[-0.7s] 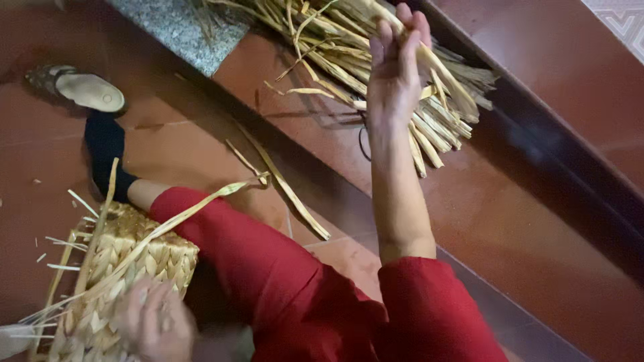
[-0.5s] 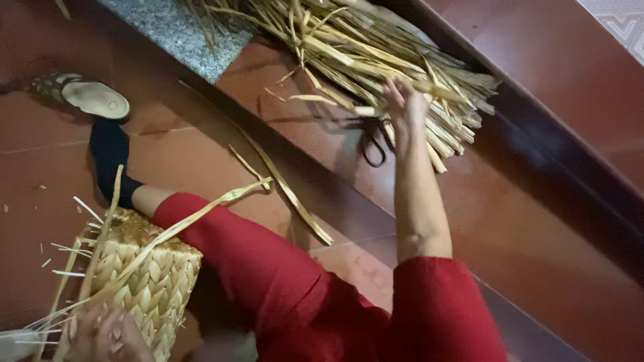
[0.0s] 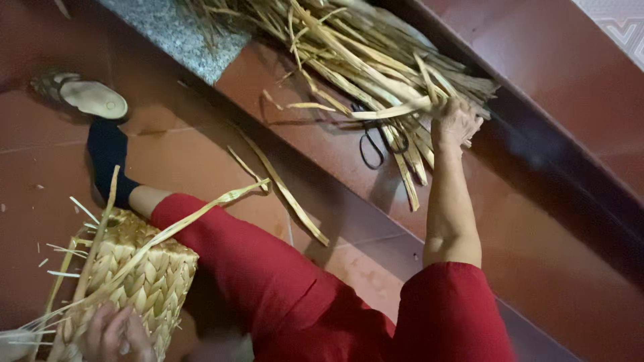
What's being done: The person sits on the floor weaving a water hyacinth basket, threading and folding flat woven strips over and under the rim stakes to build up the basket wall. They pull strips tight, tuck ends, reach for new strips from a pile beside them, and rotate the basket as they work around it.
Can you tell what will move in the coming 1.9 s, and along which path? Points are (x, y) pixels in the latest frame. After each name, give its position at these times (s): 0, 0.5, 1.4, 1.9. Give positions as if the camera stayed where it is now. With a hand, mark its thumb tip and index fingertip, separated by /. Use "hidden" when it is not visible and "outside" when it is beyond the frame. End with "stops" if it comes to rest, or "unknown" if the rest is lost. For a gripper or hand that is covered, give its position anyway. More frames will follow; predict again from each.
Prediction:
thin tan water hyacinth strip: hidden (436, 81) (438, 99) (421, 28)
left hand: (134, 305)/(130, 306) (144, 303)/(134, 300) (152, 302)/(149, 300) (157, 291)/(150, 284)
right hand: (438, 95)/(447, 97) (434, 99)/(440, 101) (461, 110)/(475, 108) (454, 75)/(461, 61)

